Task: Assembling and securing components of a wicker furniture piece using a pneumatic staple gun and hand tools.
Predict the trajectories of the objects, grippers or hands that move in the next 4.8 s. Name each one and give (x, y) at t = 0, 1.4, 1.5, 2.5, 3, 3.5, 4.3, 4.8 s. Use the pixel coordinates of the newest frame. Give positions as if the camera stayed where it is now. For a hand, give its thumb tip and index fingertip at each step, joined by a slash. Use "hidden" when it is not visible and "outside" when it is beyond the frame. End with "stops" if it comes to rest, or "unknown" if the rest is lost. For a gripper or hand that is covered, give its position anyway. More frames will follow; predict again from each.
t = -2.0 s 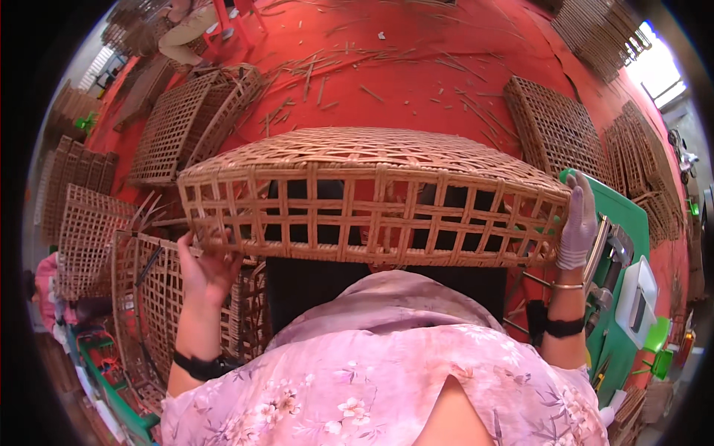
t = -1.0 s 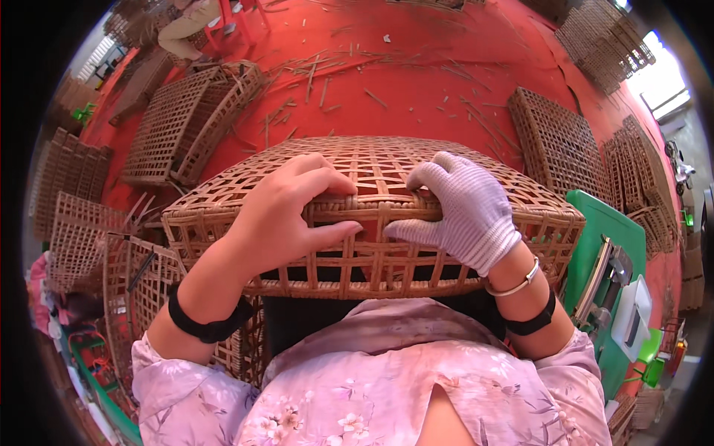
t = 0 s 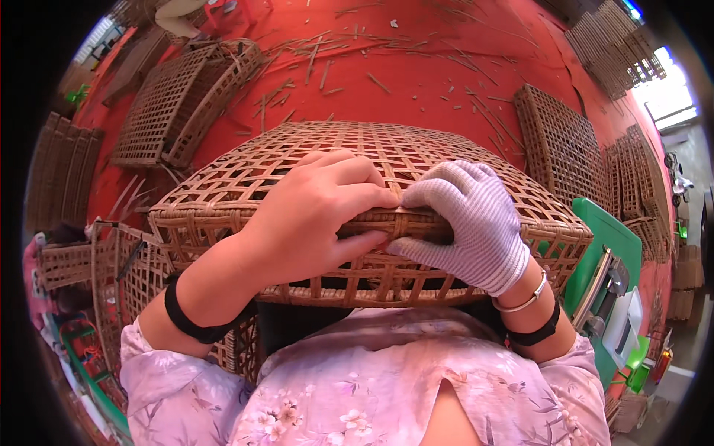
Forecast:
rectangular woven wicker basket: (374, 217) (350, 227) (360, 224) (451, 230) (473, 228) (466, 237) (461, 242) (461, 241)
left hand: (371, 237)/(390, 204) (190, 236)/(191, 207) (187, 241)/(186, 211) (224, 225)/(231, 189) (506, 281)/(535, 252) (537, 237)/(541, 203) (524, 235)/(526, 205) (527, 235)/(529, 208)
right hand: (402, 243)/(416, 199) (480, 246)/(485, 204) (491, 247)/(497, 204) (540, 242)/(549, 212) (579, 254)/(600, 228) (602, 303)/(595, 319) (612, 280)/(601, 281) (595, 327)/(601, 305)

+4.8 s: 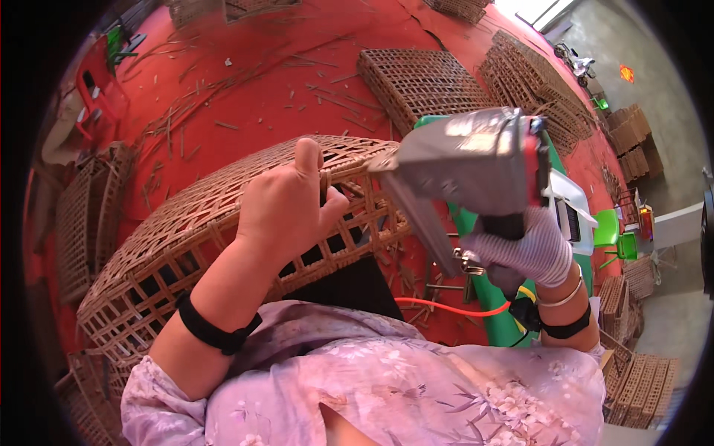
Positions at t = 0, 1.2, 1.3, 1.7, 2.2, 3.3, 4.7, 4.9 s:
rectangular woven wicker basket: (251, 234) (240, 233) (238, 235) (237, 236) (224, 240) (140, 318) (141, 325) (142, 325)
gray pneumatic staple gun: (474, 184) (501, 186) (499, 186) (492, 192) (487, 180) (191, 252) (122, 239) (116, 237)
left hand: (328, 190)/(307, 165) (322, 187)/(310, 166) (328, 184)/(314, 166) (328, 183)/(318, 174) (343, 174)/(325, 172) (128, 298)/(96, 284) (127, 298)/(101, 292) (128, 297)/(103, 292)
right hand: (471, 239)/(470, 209) (482, 229)/(493, 217) (479, 229)/(490, 218) (474, 243)/(479, 221) (468, 237)/(471, 196) (204, 320)/(148, 246) (147, 323)/(114, 272) (137, 324)/(114, 271)

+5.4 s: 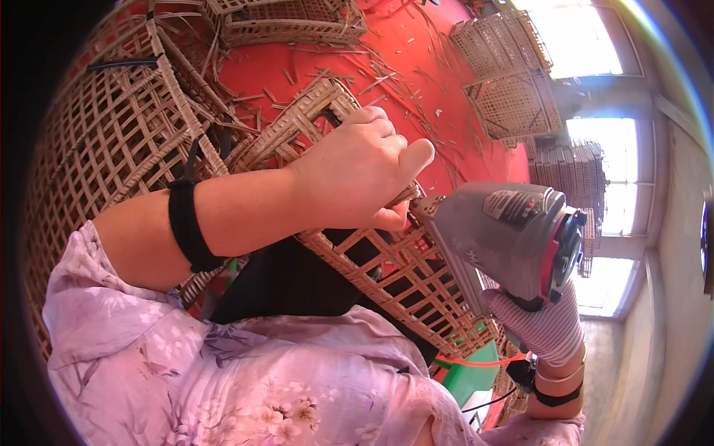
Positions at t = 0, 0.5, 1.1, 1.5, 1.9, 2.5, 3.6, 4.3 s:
rectangular woven wicker basket: (363, 229) (363, 226) (387, 237) (411, 243) (423, 262) (420, 273) (428, 264) (423, 251)
gray pneumatic staple gun: (500, 245) (500, 244) (513, 252) (560, 333) (492, 380) (457, 394) (493, 380) (493, 380)
left hand: (393, 199)/(401, 164) (392, 197)/(402, 162) (389, 197)/(404, 156) (377, 201)/(381, 187) (382, 204)/(376, 193) (383, 195)/(375, 189) (385, 189)/(366, 185) (294, 42)/(281, 49)
right hand: (487, 306)/(502, 268) (479, 305)/(492, 264) (488, 298)/(496, 285) (542, 353)/(548, 335) (502, 385)/(498, 383) (464, 399)/(461, 393) (477, 314)/(493, 303) (477, 340)/(493, 336)

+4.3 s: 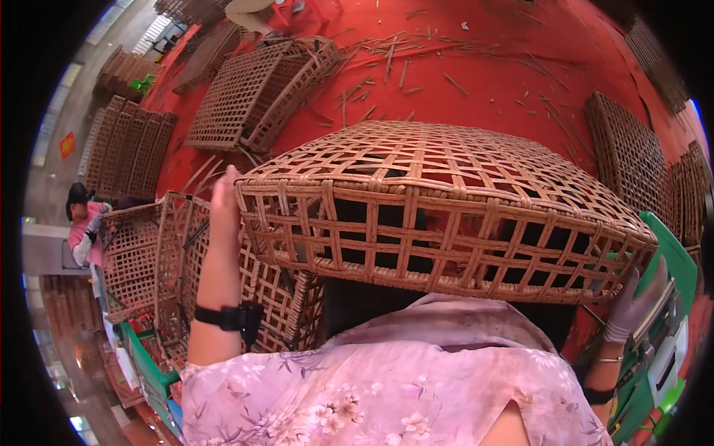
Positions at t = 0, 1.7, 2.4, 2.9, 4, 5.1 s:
rectangular woven wicker basket: (435, 212) (441, 142) (494, 225) (498, 219) (447, 216) (511, 234)
gray pneumatic staple gun: (653, 332) (653, 332) (653, 332) (653, 332) (653, 332) (651, 314)
left hand: (229, 170)/(235, 173) (528, 241)/(522, 248) (475, 230)/(495, 202) (510, 227)/(534, 196) (294, 196)/(301, 180) (588, 232)/(586, 199)
right hand: (634, 266)/(655, 250) (657, 234)/(635, 196) (594, 252)/(606, 218) (572, 236)/(576, 207) (616, 249)/(617, 215) (662, 323)/(655, 323)

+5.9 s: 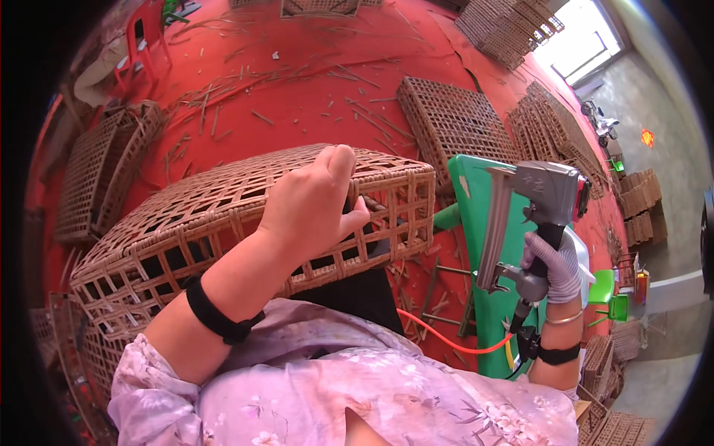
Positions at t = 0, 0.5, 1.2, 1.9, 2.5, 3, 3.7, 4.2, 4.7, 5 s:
rectangular woven wicker basket: (257, 229) (240, 229) (237, 229) (239, 233) (214, 243) (160, 271) (140, 290) (134, 298) stops
gray pneumatic staple gun: (535, 217) (451, 211) (439, 220) (438, 216) (491, 232) (351, 201) (98, 270) (94, 276) stops
left hand: (356, 200)/(340, 172) (359, 203)/(343, 174) (359, 204)/(344, 174) (364, 204)/(343, 170) (357, 205)/(343, 172) (111, 279)/(81, 250) (128, 264)/(93, 247) (111, 270)/(109, 253) (116, 267)/(109, 251) (124, 264)/(99, 254)
right hand: (528, 237)/(527, 229) (457, 269)/(458, 239) (451, 266)/(450, 234) (470, 252)/(460, 218) (488, 293)/(505, 217) (364, 290)/(344, 199) (147, 303)/(129, 273) (140, 303)/(129, 276) (137, 302)/(124, 276) (137, 305)/(124, 279)

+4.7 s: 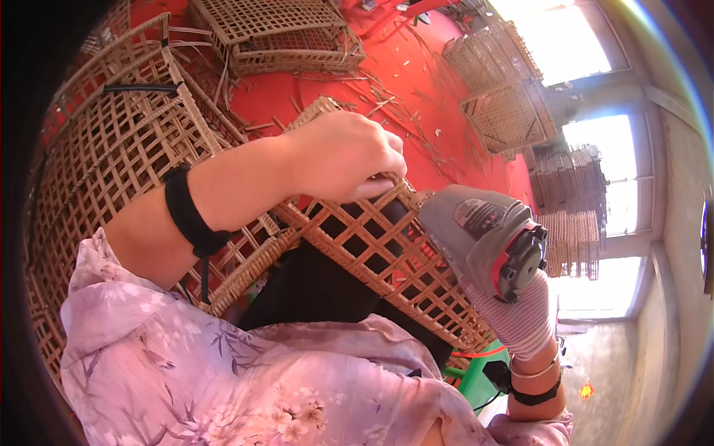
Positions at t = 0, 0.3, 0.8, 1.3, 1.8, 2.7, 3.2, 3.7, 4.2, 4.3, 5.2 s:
rectangular woven wicker basket: (366, 229) (364, 227) (363, 226) (363, 224) (365, 226) (366, 227) (366, 226) (366, 230) (406, 248) (413, 254) (413, 264)
gray pneumatic staple gun: (482, 240) (479, 238) (478, 237) (478, 235) (477, 229) (479, 222) (479, 227) (471, 231) (564, 329) (554, 351) (476, 395)
left hand: (381, 189)/(393, 173) (386, 198)/(390, 160) (385, 195)/(392, 163) (387, 194)/(392, 167) (386, 193)/(390, 166) (387, 193)/(392, 170) (389, 193)/(393, 169) (384, 195)/(388, 170) (388, 187)/(402, 176) (382, 186)/(400, 174) (368, 167)/(375, 160)
right hand: (469, 286)/(475, 263) (466, 287)/(472, 264) (465, 285)/(472, 262) (466, 284)/(473, 260) (467, 283)/(475, 253) (471, 279)/(478, 246) (467, 282)/(474, 248) (465, 277)/(474, 250) (547, 349)/(548, 347) (548, 360)/(550, 351) (485, 396)/(480, 393)

